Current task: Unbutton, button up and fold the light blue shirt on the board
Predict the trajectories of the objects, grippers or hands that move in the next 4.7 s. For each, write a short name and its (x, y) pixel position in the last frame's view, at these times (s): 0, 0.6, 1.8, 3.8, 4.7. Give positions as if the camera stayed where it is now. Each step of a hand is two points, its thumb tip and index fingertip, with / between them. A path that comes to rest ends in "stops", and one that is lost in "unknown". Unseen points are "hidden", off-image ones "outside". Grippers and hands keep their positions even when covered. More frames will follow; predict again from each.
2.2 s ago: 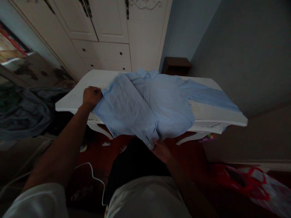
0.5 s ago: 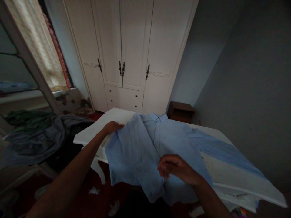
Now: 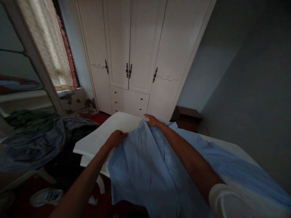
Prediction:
light blue button-up shirt: (164, 167) (167, 165) (168, 165) (168, 166) (169, 162)
left hand: (127, 133)/(124, 139) (127, 133)/(123, 140) (140, 142)/(132, 133) (149, 132)/(140, 124) (153, 126)/(155, 124)
right hand: (145, 122)/(142, 116) (145, 119)/(141, 119) (140, 129)/(139, 122) (172, 116)/(173, 119) (181, 127)/(178, 125)

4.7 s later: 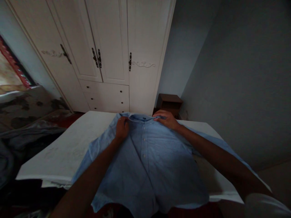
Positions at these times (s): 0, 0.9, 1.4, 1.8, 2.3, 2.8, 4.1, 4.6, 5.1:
left hand: (128, 123)/(130, 121) (122, 120)/(123, 119) (133, 127)/(129, 122) (122, 119)/(119, 116) (120, 129)/(114, 124) (119, 129)/(113, 123) (128, 126)/(126, 117) (201, 159)/(197, 147) (201, 159)/(199, 151)
right hand: (154, 120)/(152, 118) (157, 111)/(156, 109) (152, 115)/(152, 115) (142, 112)/(141, 110) (134, 115)/(137, 114) (133, 112)/(134, 115) (215, 127)/(213, 124) (223, 163)/(214, 154) (238, 157)/(226, 151)

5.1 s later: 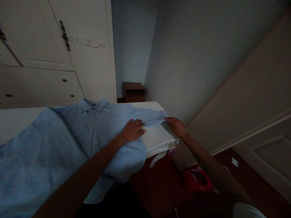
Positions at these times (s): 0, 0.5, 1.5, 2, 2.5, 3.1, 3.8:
light blue button-up shirt: (89, 147) (87, 149) (88, 143) (87, 144) (89, 144) (87, 144) (78, 154)
left hand: (145, 130)/(145, 124) (139, 127)/(141, 117) (140, 126)/(141, 119) (142, 129)/(142, 117) (145, 132)/(145, 125) (145, 132)/(145, 124) (91, 106)/(99, 108)
right hand: (168, 121)/(163, 119) (137, 126)/(135, 126) (172, 124)/(169, 118) (187, 99)/(187, 97) unknown

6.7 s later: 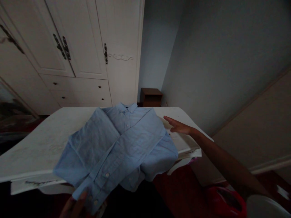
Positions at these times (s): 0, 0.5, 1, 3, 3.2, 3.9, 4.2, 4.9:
right hand: (167, 130)/(162, 117) (162, 130)/(159, 121) (166, 128)/(164, 126) (153, 110)/(151, 110) (153, 110)/(150, 109) (149, 109)/(148, 110) (142, 109)/(142, 106) (134, 113)/(135, 110)

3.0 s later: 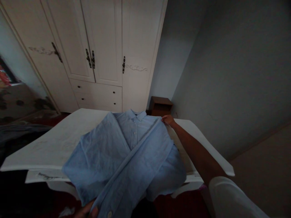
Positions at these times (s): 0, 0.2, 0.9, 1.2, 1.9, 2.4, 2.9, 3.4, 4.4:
light blue button-up shirt: (132, 154) (131, 154) (133, 152) (133, 152) (135, 153) (135, 154) (135, 153) (138, 153) (138, 152)
right hand: (162, 120)/(160, 120) (162, 120)/(160, 118) (159, 119)/(157, 119) (152, 118)/(151, 115) (143, 121)/(144, 118) (127, 114)/(129, 111) (126, 109)/(128, 110) (126, 114)/(126, 114) (125, 113)/(130, 110)

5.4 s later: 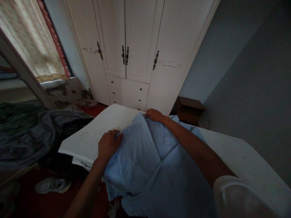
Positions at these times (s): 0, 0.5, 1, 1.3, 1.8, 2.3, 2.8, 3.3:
light blue button-up shirt: (165, 162) (164, 161) (164, 161) (163, 162) (163, 163) (163, 163) (164, 168) (167, 178)
left hand: (121, 133)/(120, 133) (121, 133)/(120, 131) (129, 137)/(129, 132) (130, 137)/(130, 132) (94, 162)/(100, 156) (140, 206)/(132, 186) outside/(146, 211) outside
right hand: (146, 116)/(145, 118) (146, 113)/(144, 114) (144, 118)/(144, 114) (149, 132)/(148, 123) outside outside outside outside

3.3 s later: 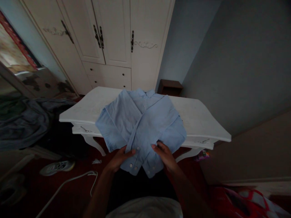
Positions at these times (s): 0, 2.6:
right hand: (153, 145)/(152, 147) (168, 102)/(174, 109)

